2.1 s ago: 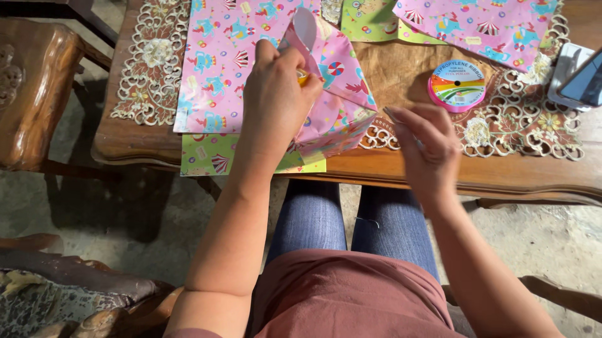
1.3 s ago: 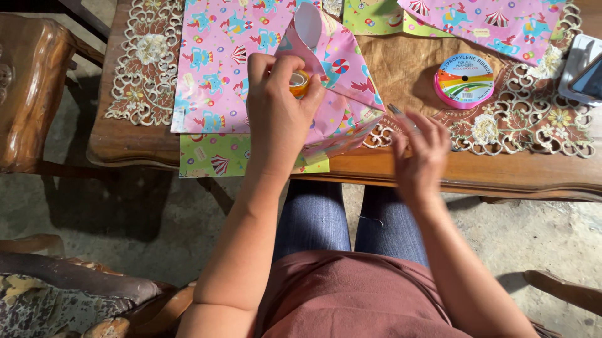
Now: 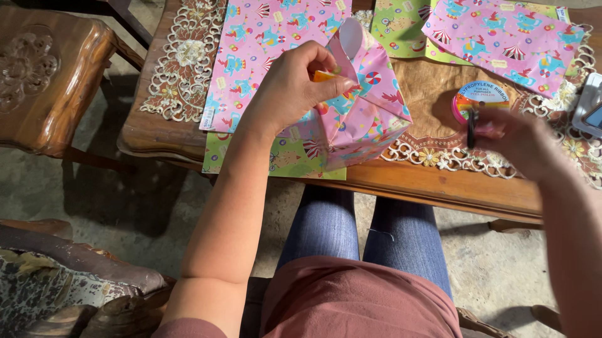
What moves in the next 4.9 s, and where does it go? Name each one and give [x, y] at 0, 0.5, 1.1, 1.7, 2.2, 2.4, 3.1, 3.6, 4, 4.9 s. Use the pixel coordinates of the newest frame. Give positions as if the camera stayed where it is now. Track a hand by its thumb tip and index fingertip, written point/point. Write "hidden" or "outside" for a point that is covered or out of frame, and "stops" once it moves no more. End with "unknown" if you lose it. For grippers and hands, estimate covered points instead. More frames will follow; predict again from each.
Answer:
box wrapped in pink circus paper: [363, 108] [361, 109] [360, 110] [356, 104] [356, 104] [356, 104] [356, 104] [356, 104] [356, 104] [351, 110]
small yellow tape roll: [325, 79] [324, 77] [326, 76] [330, 140] [442, 181] [451, 172] [473, 186] [467, 185] [451, 122] [370, 49]
black-handled scissors: [471, 124] [411, 66] [402, 56] [465, 126] [435, 150] [437, 155] stops
left hand: [352, 83]/[332, 72] [352, 88]/[328, 74] [354, 90]/[337, 78] [326, 152]/[331, 119] [439, 198]/[436, 165] [453, 190]/[447, 156] [481, 206]/[474, 170] [491, 209]/[477, 169] [337, 118]/[312, 96] [333, 81]/[341, 79]
right hand: [466, 142]/[460, 117] [448, 74]/[424, 46] [421, 46]/[414, 43] [462, 147]/[472, 137] [449, 169]/[450, 157] [476, 171]/[459, 160] [497, 186]/[491, 179] [489, 181]/[489, 181] [466, 114]/[465, 112] [374, 75]/[379, 50]

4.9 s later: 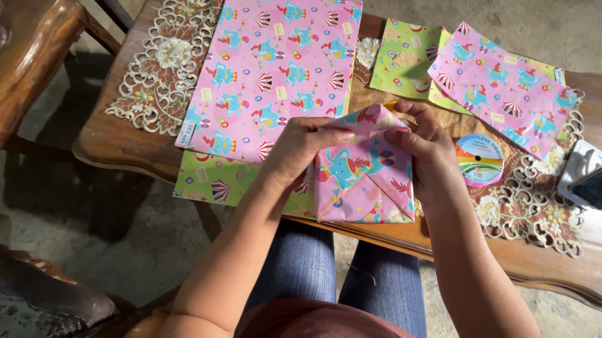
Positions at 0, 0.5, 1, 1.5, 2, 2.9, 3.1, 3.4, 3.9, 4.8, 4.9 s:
small yellow tape roll: [390, 106] [386, 112] [384, 109] [370, 93] [364, 87] [367, 75] [370, 82] [416, 56] [387, 104] [381, 106] [380, 106]
left hand: [349, 136]/[356, 132] [349, 141]/[356, 134] [353, 136]/[356, 135] [358, 148]/[365, 141] [357, 147]/[365, 141] [357, 147]/[363, 140] [357, 148]/[362, 141] [357, 145]/[361, 140] [359, 143]/[358, 146] [355, 140]/[358, 138] [356, 140]/[358, 135]
right hand: [392, 135]/[399, 107] [397, 139]/[401, 112] [389, 135]/[394, 112] [380, 120]/[387, 88] [373, 107]/[383, 78] [371, 110]/[387, 74] [386, 95]/[399, 68] [427, 84]/[439, 55] [394, 143]/[393, 108] [388, 139]/[392, 120] [388, 140]/[391, 121]

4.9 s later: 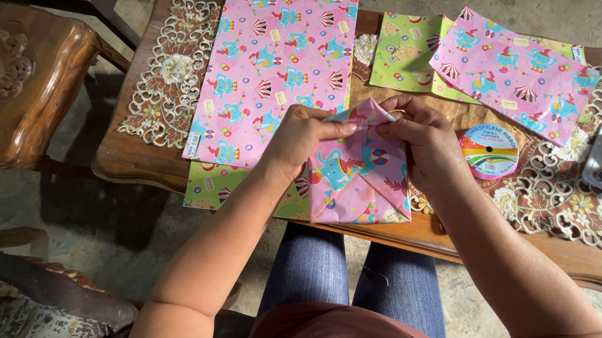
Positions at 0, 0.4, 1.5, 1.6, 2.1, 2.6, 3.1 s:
small yellow tape roll: [373, 94] [370, 96] [350, 87] [352, 82] [360, 77] [377, 50] [367, 48]
right hand: [384, 129]/[387, 109] [383, 127]/[385, 95] [361, 116]/[367, 75] [367, 115]/[369, 75] [380, 105]/[388, 63] [380, 105]/[393, 56] [360, 108]/[375, 63]

